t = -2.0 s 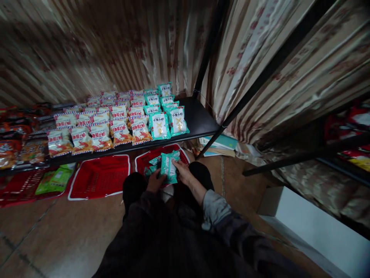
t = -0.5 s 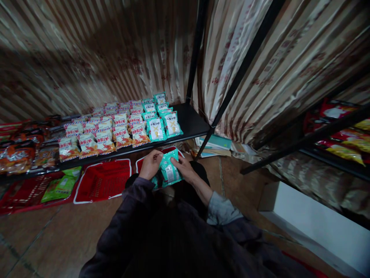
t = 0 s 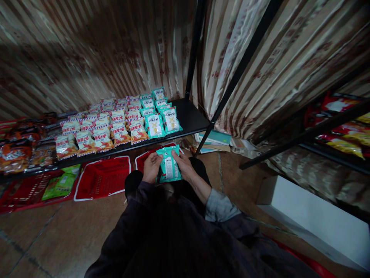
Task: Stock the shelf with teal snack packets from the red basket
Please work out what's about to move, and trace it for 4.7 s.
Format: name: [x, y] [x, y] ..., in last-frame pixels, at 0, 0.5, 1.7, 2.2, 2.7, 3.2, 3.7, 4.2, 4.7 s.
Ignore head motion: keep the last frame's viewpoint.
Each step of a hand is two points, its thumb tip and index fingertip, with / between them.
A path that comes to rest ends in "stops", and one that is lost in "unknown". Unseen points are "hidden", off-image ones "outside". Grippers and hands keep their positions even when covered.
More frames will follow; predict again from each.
teal snack packet: [169, 164] [166, 162] [161, 156] [162, 150] [162, 156] [163, 163] [166, 164] [166, 158] [156, 155]
left hand: [164, 155]/[161, 155] [159, 153]/[158, 152] [158, 156]/[158, 155] [162, 158]/[160, 153] [149, 153]/[148, 151] [156, 154]/[156, 154] [159, 155]/[159, 156] [164, 163]/[163, 159] [156, 160]/[155, 157]
right hand: [173, 152]/[169, 153] [170, 153]/[168, 153] [168, 159]/[170, 148] [169, 158]/[166, 151] [172, 159]/[170, 155] [170, 151]/[168, 151] [169, 147]/[171, 149] [172, 143]/[172, 145] [166, 150]/[165, 152]

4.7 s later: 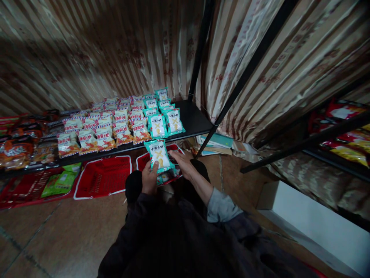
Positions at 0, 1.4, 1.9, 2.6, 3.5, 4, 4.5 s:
teal snack packet: [159, 156] [159, 154] [161, 155] [161, 157] [163, 158] [172, 156] [169, 155]
left hand: [159, 161]/[158, 158] [159, 162]/[151, 154] [162, 164]/[154, 156] [161, 165]/[153, 157] [163, 165]/[156, 158] [173, 163]/[166, 157] [168, 159]/[167, 158]
right hand: [170, 152]/[168, 154] [169, 162]/[165, 153] [169, 162]/[165, 154] [170, 163]/[166, 156] [171, 164]/[168, 156] [177, 162]/[178, 152] [173, 163]/[175, 152]

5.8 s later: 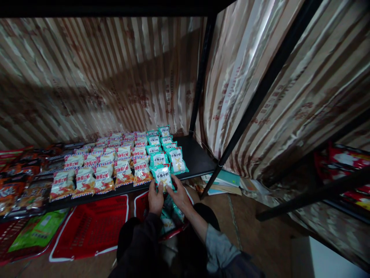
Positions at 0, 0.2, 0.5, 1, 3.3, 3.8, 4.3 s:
teal snack packet: [162, 178] [163, 178] [162, 177] [162, 203] [182, 131] [178, 133] [177, 132]
left hand: [162, 183]/[158, 179] [162, 182]/[159, 179] [162, 182]/[159, 179] [162, 207]/[161, 205] [184, 133]/[181, 133] unknown
right hand: [168, 187]/[170, 175] [168, 185]/[169, 174] [167, 186]/[168, 174] [168, 212]/[169, 198] [184, 136]/[185, 131] [182, 137]/[182, 133] [181, 137]/[181, 134]

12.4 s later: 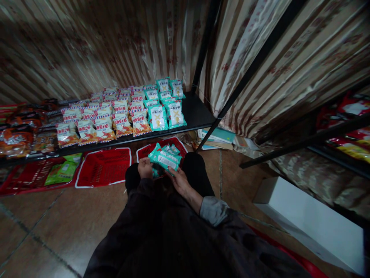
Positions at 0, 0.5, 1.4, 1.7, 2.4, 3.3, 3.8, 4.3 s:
teal snack packet: [165, 160] [167, 147] [166, 143] [167, 139] [172, 140] [166, 147] [162, 147] [163, 151]
left hand: [148, 158]/[148, 160] [145, 130]/[145, 132] [164, 118]/[162, 122] [159, 114]/[157, 119] [162, 116]/[159, 118] [158, 131]/[153, 132] [154, 136]/[152, 137] [157, 134]/[153, 136]
right hand: [170, 168]/[170, 164] [168, 166]/[166, 168] [168, 161]/[167, 165] [173, 158]/[172, 152] [189, 150]/[187, 152] [188, 148]/[189, 152] [178, 163]/[172, 148] [174, 165]/[168, 153]

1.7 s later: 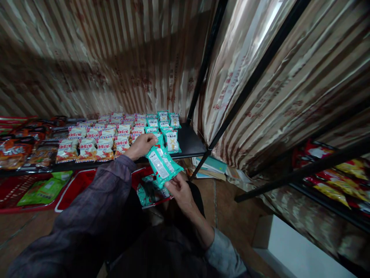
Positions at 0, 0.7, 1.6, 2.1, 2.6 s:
teal snack packet: [163, 164] [167, 166] [161, 171] [157, 171] [158, 176]
left hand: [158, 142]/[155, 146] [161, 144]/[157, 145] [155, 156]/[151, 157] [151, 160]/[149, 161] [154, 158]/[150, 160]
right hand: [167, 183]/[166, 177] [182, 176]/[179, 179] [180, 175]/[181, 178] [171, 188]/[167, 173] [167, 190]/[162, 177]

